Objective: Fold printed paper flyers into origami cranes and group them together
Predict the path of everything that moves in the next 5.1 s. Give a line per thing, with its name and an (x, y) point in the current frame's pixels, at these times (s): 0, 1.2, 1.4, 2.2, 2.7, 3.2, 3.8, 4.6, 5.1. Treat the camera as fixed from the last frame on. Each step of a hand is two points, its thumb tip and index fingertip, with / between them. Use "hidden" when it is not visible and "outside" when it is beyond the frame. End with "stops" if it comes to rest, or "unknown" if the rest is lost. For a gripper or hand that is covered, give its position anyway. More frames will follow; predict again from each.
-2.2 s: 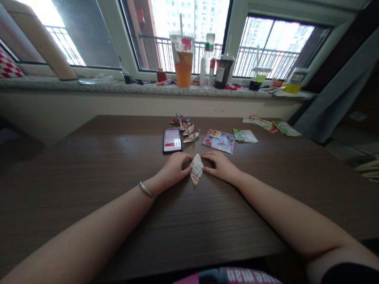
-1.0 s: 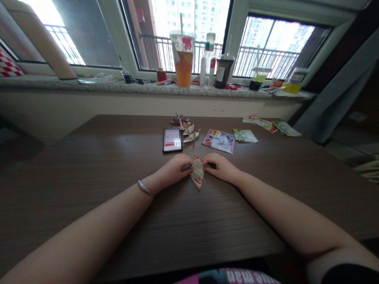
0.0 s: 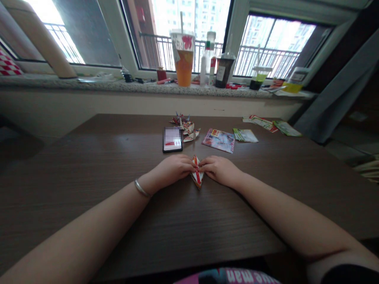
left hand: (192, 171)/(199, 173) (185, 172)/(188, 175) (188, 174)/(195, 174) (194, 174)/(200, 170) (192, 171)/(191, 174) stops
right hand: (204, 172)/(196, 173) (205, 177)/(198, 174) (202, 179)/(198, 166) (205, 169)/(199, 165) (202, 172)/(202, 171) (199, 172)/(202, 172) (199, 172)/(204, 173) (201, 169)/(201, 169) (198, 173)/(200, 173)

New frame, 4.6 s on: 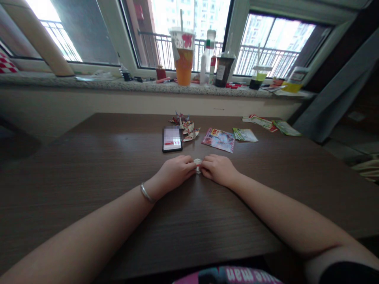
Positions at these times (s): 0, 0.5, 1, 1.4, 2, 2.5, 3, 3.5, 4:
left hand: (195, 170)/(193, 169) (194, 171)/(192, 171) (194, 172)/(191, 172) (193, 174)/(197, 172) (193, 176)/(205, 173) (192, 176)/(204, 173) (195, 175)/(198, 173) (196, 176)/(201, 175) (193, 170)/(193, 172)
right hand: (202, 169)/(202, 169) (199, 173)/(201, 173) (201, 171)/(202, 172) (203, 169)/(206, 171) (205, 169)/(208, 172) (206, 170)/(208, 173) (204, 168)/(209, 170) (203, 170)/(210, 171) (203, 172)/(204, 172)

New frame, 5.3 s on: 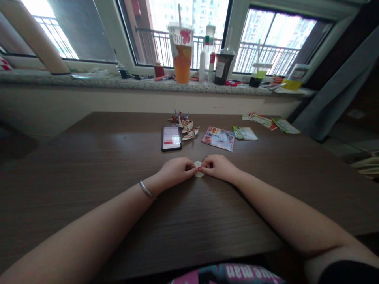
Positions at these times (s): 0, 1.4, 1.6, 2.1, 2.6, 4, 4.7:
right hand: (199, 170)/(205, 172) (203, 173)/(203, 173) (203, 173)/(204, 173) (201, 170)/(203, 172) (202, 172)/(204, 173) (204, 168)/(203, 169) (208, 170)/(205, 172)

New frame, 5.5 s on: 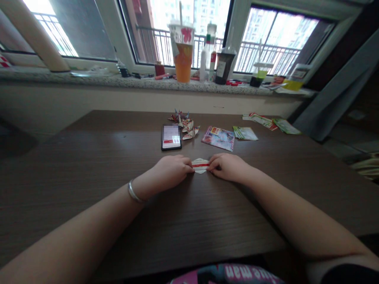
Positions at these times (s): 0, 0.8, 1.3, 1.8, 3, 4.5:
left hand: (186, 172)/(192, 174) (188, 168)/(195, 170) (194, 169)/(200, 167) (193, 167)/(196, 165) (195, 173)/(198, 168) (195, 170)/(194, 172)
right hand: (212, 170)/(208, 172) (213, 160)/(207, 161) (210, 164)/(208, 167) (208, 169)/(204, 170) (202, 173)/(203, 169) (202, 171)/(202, 171)

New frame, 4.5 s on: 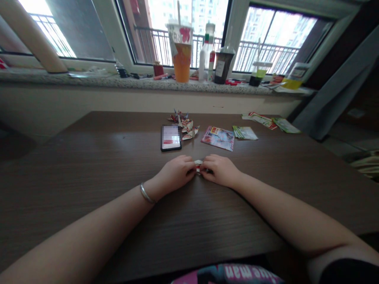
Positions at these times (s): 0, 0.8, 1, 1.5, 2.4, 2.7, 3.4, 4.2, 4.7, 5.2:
left hand: (195, 171)/(194, 173) (196, 169)/(191, 171) (196, 168)/(190, 171) (196, 168)/(190, 170) (195, 168)/(190, 169) (195, 168)/(190, 169) (192, 173)/(196, 172) (189, 175)/(196, 173) stops
right hand: (202, 172)/(202, 172) (202, 170)/(205, 172) (202, 169)/(206, 171) (201, 169)/(206, 171) (200, 168)/(205, 170) (201, 168)/(205, 169) (204, 169)/(203, 170) (205, 173)/(207, 175) (208, 174)/(209, 176) (212, 174)/(205, 175)

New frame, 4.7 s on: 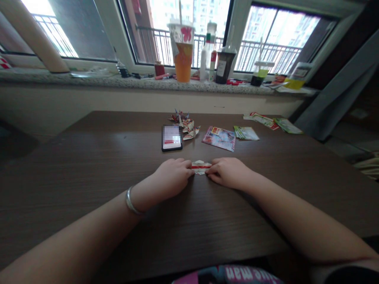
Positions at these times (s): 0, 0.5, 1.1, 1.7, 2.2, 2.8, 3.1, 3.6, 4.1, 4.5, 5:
left hand: (188, 175)/(192, 175) (188, 175)/(196, 177) (188, 173)/(196, 175) (190, 169)/(195, 168) (194, 165)/(196, 154) (195, 162)/(196, 160) (196, 164)/(195, 163) (196, 168)/(195, 167) (197, 172)/(197, 170) (196, 173)/(198, 172) (195, 173)/(196, 173)
right hand: (210, 176)/(210, 177) (213, 176)/(207, 176) (209, 162)/(207, 163) (206, 167)/(204, 157) (204, 168)/(205, 161) (203, 168)/(201, 153) (204, 164)/(202, 161) (203, 167)/(203, 166) (203, 171)/(201, 170) (203, 172)/(202, 171) (203, 174)/(205, 174)

